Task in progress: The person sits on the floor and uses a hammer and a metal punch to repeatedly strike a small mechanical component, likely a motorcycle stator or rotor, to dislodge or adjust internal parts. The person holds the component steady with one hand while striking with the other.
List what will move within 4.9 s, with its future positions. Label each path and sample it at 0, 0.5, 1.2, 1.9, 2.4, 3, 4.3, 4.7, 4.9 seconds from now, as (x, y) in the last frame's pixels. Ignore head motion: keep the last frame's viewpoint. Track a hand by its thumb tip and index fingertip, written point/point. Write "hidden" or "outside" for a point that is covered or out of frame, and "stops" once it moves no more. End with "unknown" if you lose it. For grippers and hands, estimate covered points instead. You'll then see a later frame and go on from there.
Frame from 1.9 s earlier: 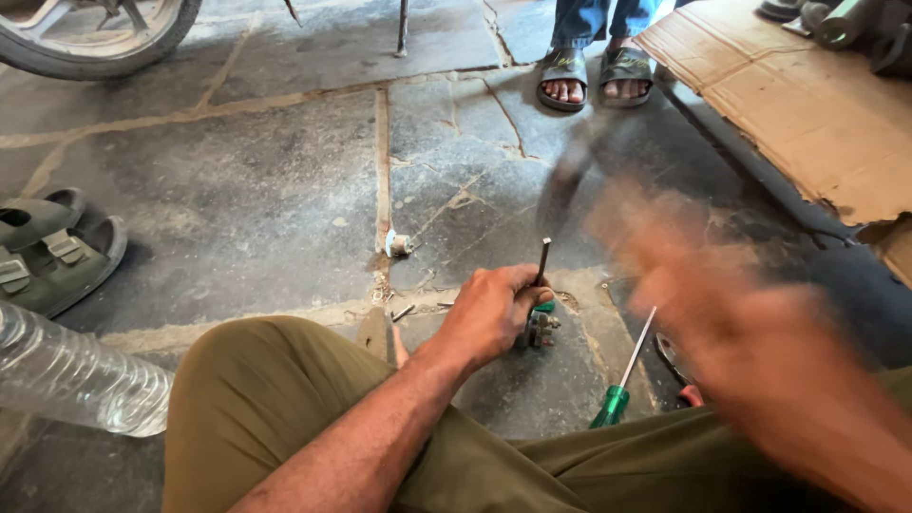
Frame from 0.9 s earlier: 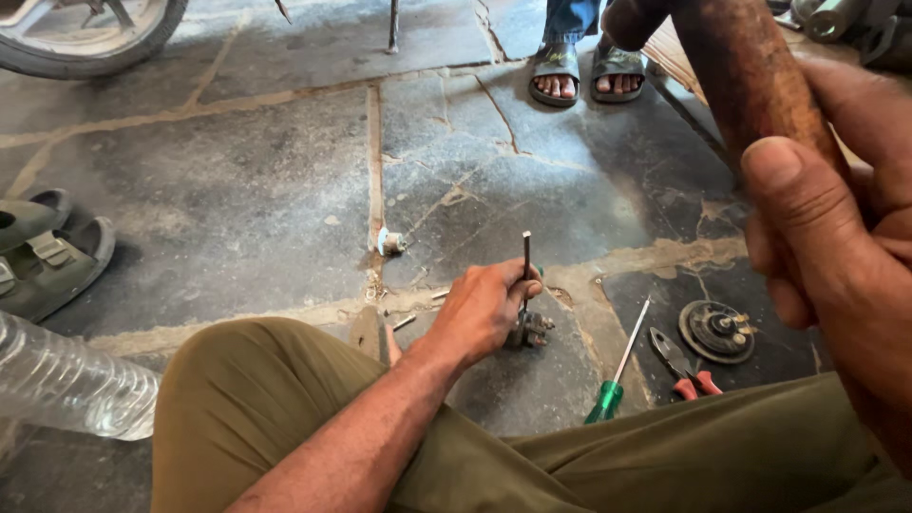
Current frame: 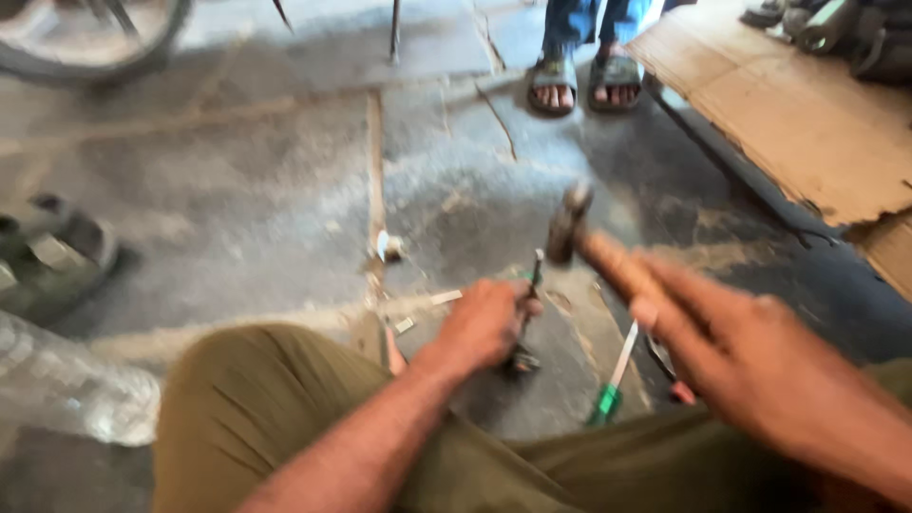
ball-peen hammer with wooden handle: (641, 285) (638, 268) (619, 290) (621, 300) stops
thin metal punch: (533, 289) (504, 278) (528, 293) (563, 319) (583, 286) (562, 295) (564, 299) (554, 304) (550, 304)
cylindrical metal component with terminals: (517, 359) (517, 359) (517, 359) (528, 353) (529, 338) (525, 338) (535, 341) stops
left hand: (530, 304)/(536, 302) (520, 288)/(517, 290) (539, 301)/(531, 311) (534, 383)/(540, 335) (516, 381)/(505, 305) (509, 385)/(506, 318) (537, 384)/(516, 313) (538, 382)/(518, 317) (552, 357)/(530, 323)
right hand: (646, 309)/(648, 256) (626, 273)/(642, 246) (591, 292)/(593, 242) (576, 288)/(568, 282) (611, 263)/(606, 262) (579, 277)/(576, 273) (578, 284)/(573, 273) (563, 285)/(562, 277) (556, 287)/(556, 276)

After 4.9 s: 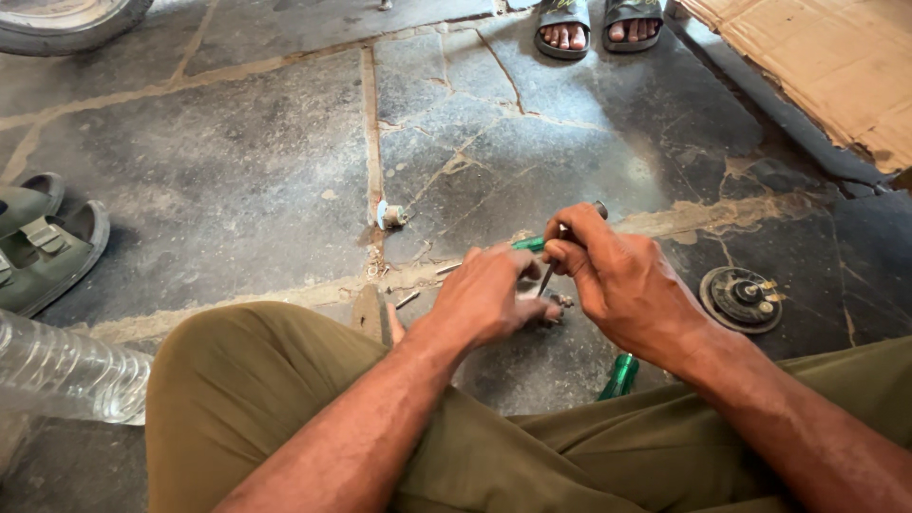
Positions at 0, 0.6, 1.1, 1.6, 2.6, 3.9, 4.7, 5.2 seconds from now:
ball-peen hammer with wooden handle: (627, 264) (627, 264) (626, 266) (676, 167) (654, 256) (694, 181) (661, 230) (656, 248)
cylindrical metal component with terminals: (539, 305) (524, 340) stops
left hand: (556, 320)/(532, 284) (555, 271)/(544, 269) (552, 277)/(545, 277) (546, 276)/(541, 273) (550, 277)/(546, 273) (547, 285)/(548, 280) (558, 283)/(544, 282) (554, 285)/(557, 279)
right hand: (559, 246)/(558, 234) (603, 214)/(606, 188) (611, 261)/(628, 238) (683, 166)/(675, 73) (658, 291)/(652, 228) (669, 199)/(686, 133) (636, 246)/(634, 193) (655, 263)/(667, 243)

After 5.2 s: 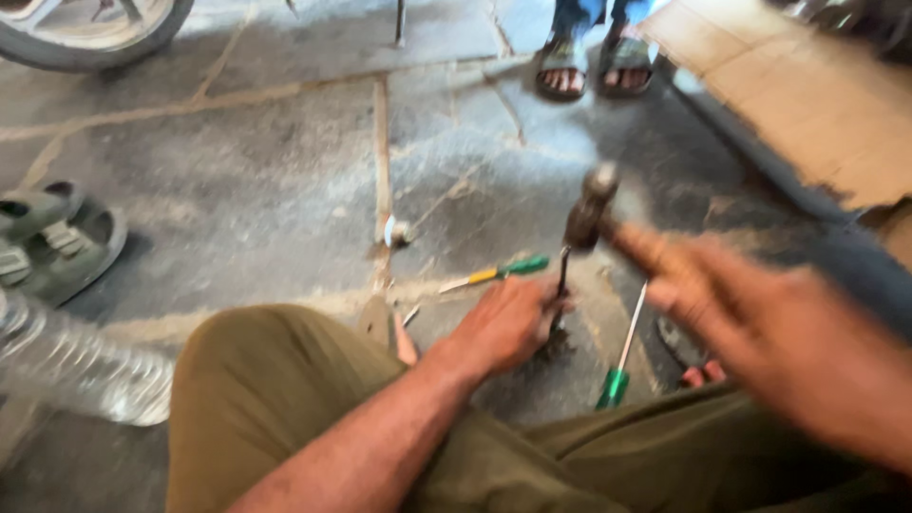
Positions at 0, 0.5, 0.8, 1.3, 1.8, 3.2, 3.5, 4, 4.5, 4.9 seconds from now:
ball-peen hammer with wooden handle: (670, 264) (668, 277) (682, 271) (703, 262) (669, 267) (644, 305) (681, 316) stops
thin metal punch: (561, 285) (560, 287) (559, 290) (565, 294) (567, 285) (557, 287) (539, 292) (530, 383) (545, 396) (566, 395)
cylindrical metal component with terminals: (551, 341) (551, 341) (551, 341) (551, 341) (551, 341) (551, 341) (547, 343) (542, 324) (539, 332) (533, 311)
left hand: (564, 300)/(567, 295) (568, 305)/(563, 305) (569, 307)/(568, 304) (573, 309)/(570, 302) (564, 309)/(552, 308) (566, 314)/(553, 302) (532, 341)/(552, 304) (526, 337)/(541, 313) (519, 373)/(517, 310) (521, 353)/(496, 303)
right hand: (664, 280)/(675, 264) (663, 305)/(680, 291) (665, 297)/(673, 278) (704, 288)/(698, 278) (679, 282)/(676, 255) (581, 282)/(595, 242) (544, 294)/(547, 278) (534, 337)/(524, 306) (572, 413)/(527, 385) (597, 382)/(566, 370)

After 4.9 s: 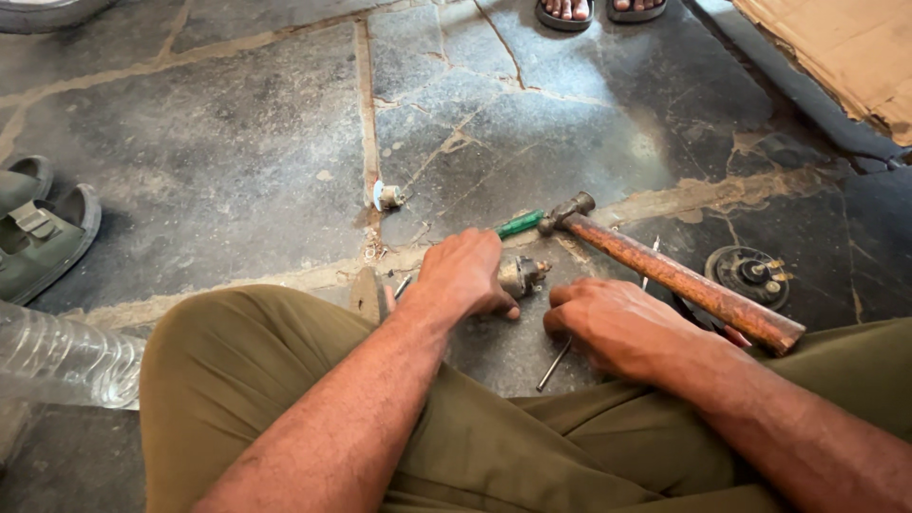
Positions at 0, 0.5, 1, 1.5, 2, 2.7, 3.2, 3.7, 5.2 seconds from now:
ball-peen hammer with wooden handle: (670, 274) (670, 274) (670, 274) (670, 274) (670, 274) (670, 274) (644, 259) (746, 134) (684, 208)
thin metal punch: (559, 359) (546, 356) (560, 294) (580, 210) (565, 226) (555, 226) (542, 217) (542, 217) (541, 228)
cylindrical metal component with terminals: (516, 276) (514, 269) (511, 261) (526, 274) (528, 276) (539, 274) (532, 294) stops
left hand: (512, 318)/(484, 268) (513, 306)/(493, 249) (511, 289)/(496, 238) (526, 303)/(521, 260) (526, 306)/(523, 257) (546, 249)/(555, 235) (548, 238)/(540, 241) (547, 239)/(543, 237) (550, 248)/(543, 245)
right hand: (590, 344)/(557, 333) (573, 358)/(547, 328) (565, 350)/(553, 333) (569, 209)/(576, 205) (555, 226)/(564, 223) (544, 230)/(550, 222) (614, 277)/(633, 241) (726, 131)/(724, 157) (657, 231)/(669, 157)

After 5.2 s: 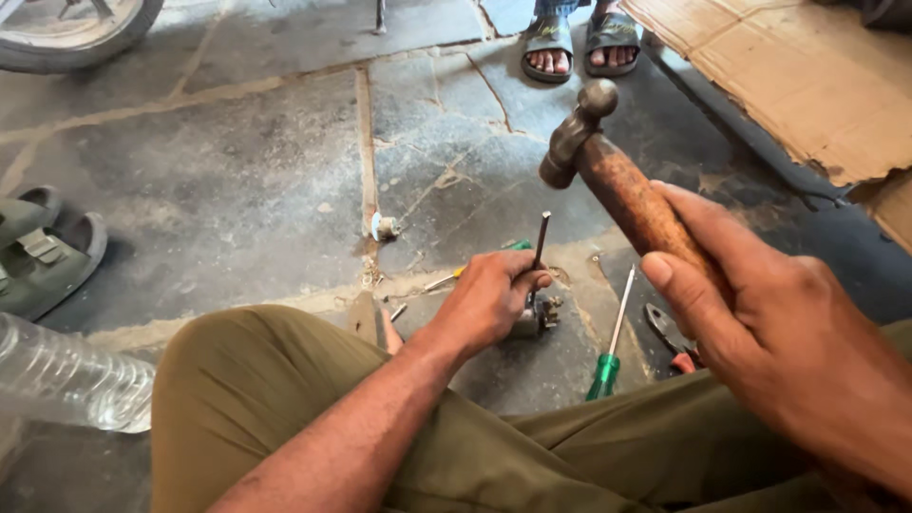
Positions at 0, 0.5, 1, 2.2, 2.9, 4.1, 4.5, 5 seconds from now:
ball-peen hammer with wooden handle: (667, 239) (707, 132) (679, 242) (708, 232) (673, 280) (611, 268) (621, 291) (621, 291)
thin metal punch: (537, 256) (537, 258) (542, 259) (545, 269) (544, 270) (552, 284) (563, 291) (572, 274)
cylindrical metal component with terminals: (530, 316) (530, 316) (530, 316) (530, 316) (530, 316) (536, 324) (540, 318) (549, 329)
left hand: (545, 275)/(539, 273) (542, 275)/(542, 272) (543, 280)/(541, 281) (546, 288)/(539, 288) (548, 287)/(542, 286) (535, 350)/(528, 302) (541, 351)/(529, 306) (534, 356)/(544, 333)
right hand: (643, 259)/(653, 195) (656, 290)/(663, 238) (665, 267)/(671, 208) (691, 260)/(703, 205) (677, 288)/(686, 245) (594, 278)/(603, 254) (563, 302)/(551, 265) (582, 228)/(575, 263)

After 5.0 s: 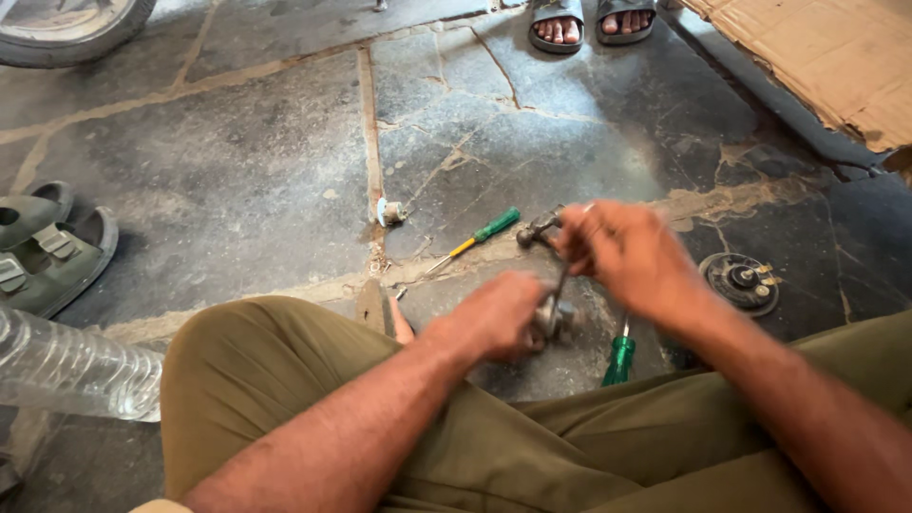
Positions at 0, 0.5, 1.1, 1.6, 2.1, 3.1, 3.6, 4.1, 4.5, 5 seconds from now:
ball-peen hammer with wooden handle: (613, 285) (613, 285) (613, 285) (613, 285) (613, 285) (613, 285) (613, 285) (619, 229) hidden (627, 234)
thin metal punch: (570, 259) (625, 229) (592, 242) (571, 248) (567, 247) (560, 238) (553, 236) stops
cylindrical metal component with terminals: (547, 316) (551, 297) (546, 290) (544, 290) (547, 291) (556, 288) (548, 292) stops
left hand: (535, 343)/(545, 320) (552, 322)/(544, 270) (551, 312)/(541, 275) (550, 311)/(542, 282) (543, 299)/(552, 266) (554, 261)/(548, 260) stops
right hand: (579, 211)/(573, 248) (643, 179)/(628, 213) (606, 213)/(598, 225) (577, 224)/(575, 229) (573, 221)/(573, 225) (561, 215)/(563, 220) (593, 226)/(612, 219) (602, 229)/(613, 209) (720, 160)/(709, 113) (667, 271)/(670, 227)

